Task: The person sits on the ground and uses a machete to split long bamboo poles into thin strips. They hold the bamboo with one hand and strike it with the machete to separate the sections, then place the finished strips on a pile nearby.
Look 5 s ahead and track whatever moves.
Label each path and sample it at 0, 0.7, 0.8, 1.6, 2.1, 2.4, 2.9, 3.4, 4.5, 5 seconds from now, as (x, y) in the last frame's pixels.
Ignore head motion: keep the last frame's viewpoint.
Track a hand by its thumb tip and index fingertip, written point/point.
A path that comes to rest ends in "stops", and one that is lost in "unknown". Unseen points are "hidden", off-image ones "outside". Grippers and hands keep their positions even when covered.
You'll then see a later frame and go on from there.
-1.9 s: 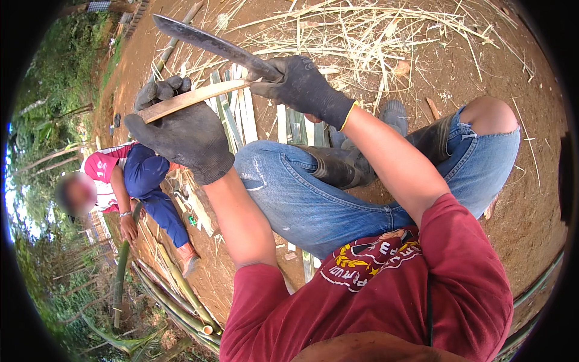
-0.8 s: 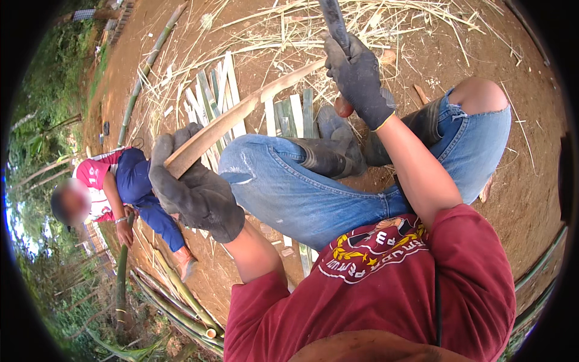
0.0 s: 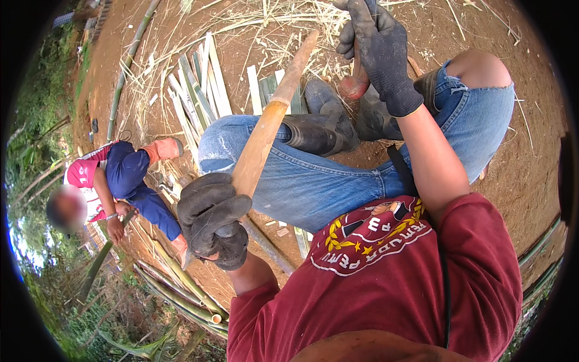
machete with wooden handle: (366, 18) (394, 9) (397, 8) (204, 89) (284, 51) (242, 71) (302, 29) (313, 23) (378, 63) (378, 63)
long tan bamboo strip: (271, 118) (267, 101) (259, 101) (229, 75) (227, 81) (226, 76) (228, 70) (230, 66) (177, 62) (100, 69)
left hand: (239, 230)/(236, 200) (201, 202)/(198, 185) (181, 194)/(178, 174) (172, 140)/(139, 143) (162, 151)/(134, 151) (154, 145)/(134, 141) (144, 142)/(127, 134) (155, 132)/(129, 135) (32, 173)/(43, 163) (51, 220)/(61, 207)
right hand: outside/(343, 9) outside/(356, 2) outside/(353, 1) (253, 128)/(231, 100) (302, 83)/(295, 62) (276, 94)/(261, 70) (314, 49)/(316, 46) (328, 40)/(332, 40) (336, 23)/(322, 13) outside

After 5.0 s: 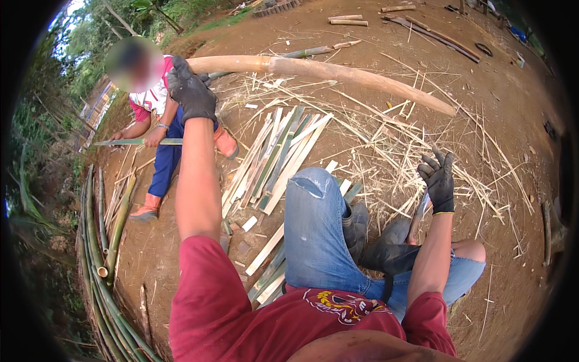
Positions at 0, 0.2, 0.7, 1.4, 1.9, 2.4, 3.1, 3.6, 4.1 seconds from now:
machete with wooden handle: (420, 210) (420, 210) (420, 210) (420, 210) (420, 210) (420, 210) (420, 210) (426, 205) (454, 179)
long tan bamboo strip: (312, 69) (332, 81) (364, 102) (342, 157) (344, 129) (354, 102) (337, 190) (352, 204) (355, 191)
left hand: (174, 58)/(187, 67) (186, 58)/(197, 65) (267, 118)/(262, 100) (274, 223)/(272, 216) (274, 204)/(271, 204) (282, 199)/(280, 198) (364, 155)/(359, 159) (391, 184)/(389, 172) (390, 163)/(394, 163)
right hand: (450, 157)/(433, 150) (461, 148)/(444, 134) (471, 99)/(462, 94) (399, 102)/(390, 108) (410, 72)/(398, 80) (439, 48)/(415, 58) (379, 122)/(367, 129) (415, 216)/(424, 219) (448, 171)/(444, 171)

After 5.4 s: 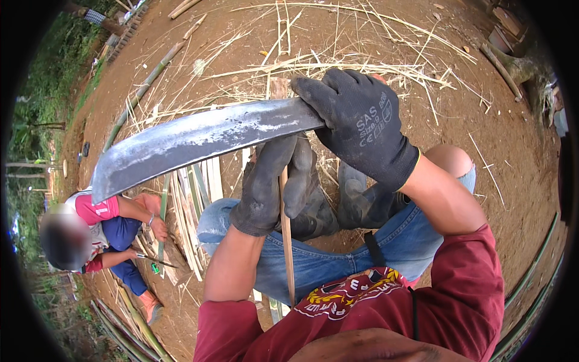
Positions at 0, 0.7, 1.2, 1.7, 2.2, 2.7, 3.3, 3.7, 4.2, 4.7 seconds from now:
machete with wooden handle: (231, 129) (221, 150) (350, 25) (225, 141) (337, 29) (228, 137) (323, 37) (222, 132) (225, 125) (266, 83)
long tan bamboo strip: (285, 199) (273, 205) (277, 202) (280, 196) (274, 191) (284, 198) (285, 192) (284, 200) (291, 212) (284, 213)
left hand: (281, 130)/(306, 156) (256, 140)/(297, 154) (253, 155)/(291, 181) (281, 129)/(300, 158) (270, 135)/(283, 165) (295, 136)/(305, 132) (300, 131)/(304, 135) (297, 143)/(300, 136) (306, 160)/(302, 141) (293, 148)/(296, 144)
right hand: (314, 111)/(306, 89) (307, 124)/(293, 98) (374, 43)/(372, 38) (308, 119)/(305, 96) (368, 49)/(363, 41) (310, 116)/(298, 93) (355, 58)/(355, 53) (308, 126)/(306, 106) (309, 132)/(310, 117) (320, 91)/(317, 84)

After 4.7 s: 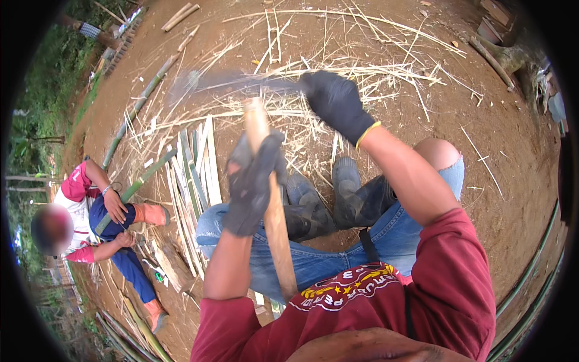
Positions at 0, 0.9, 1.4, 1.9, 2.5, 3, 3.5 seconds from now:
machete with wooden handle: (258, 84) (209, 126) (322, 34) (200, 134) (229, 51) (271, 40) (224, 38)
long tan bamboo strip: (272, 199) (264, 186) (256, 180) (252, 184) (237, 176) (256, 181) (268, 186)
left hand: (279, 135)/(283, 134) (261, 134)/(278, 135) (248, 134)/(275, 133) (242, 136)/(263, 152) (213, 129)/(256, 121) (230, 127)/(283, 133) (255, 123)/(282, 131)
right hand: (310, 90)/(307, 83) (286, 112)/(276, 94) (337, 52)/(338, 49) (278, 118)/(269, 93) (270, 92)/(271, 68) (259, 81)/(270, 83) (263, 90)/(278, 79)

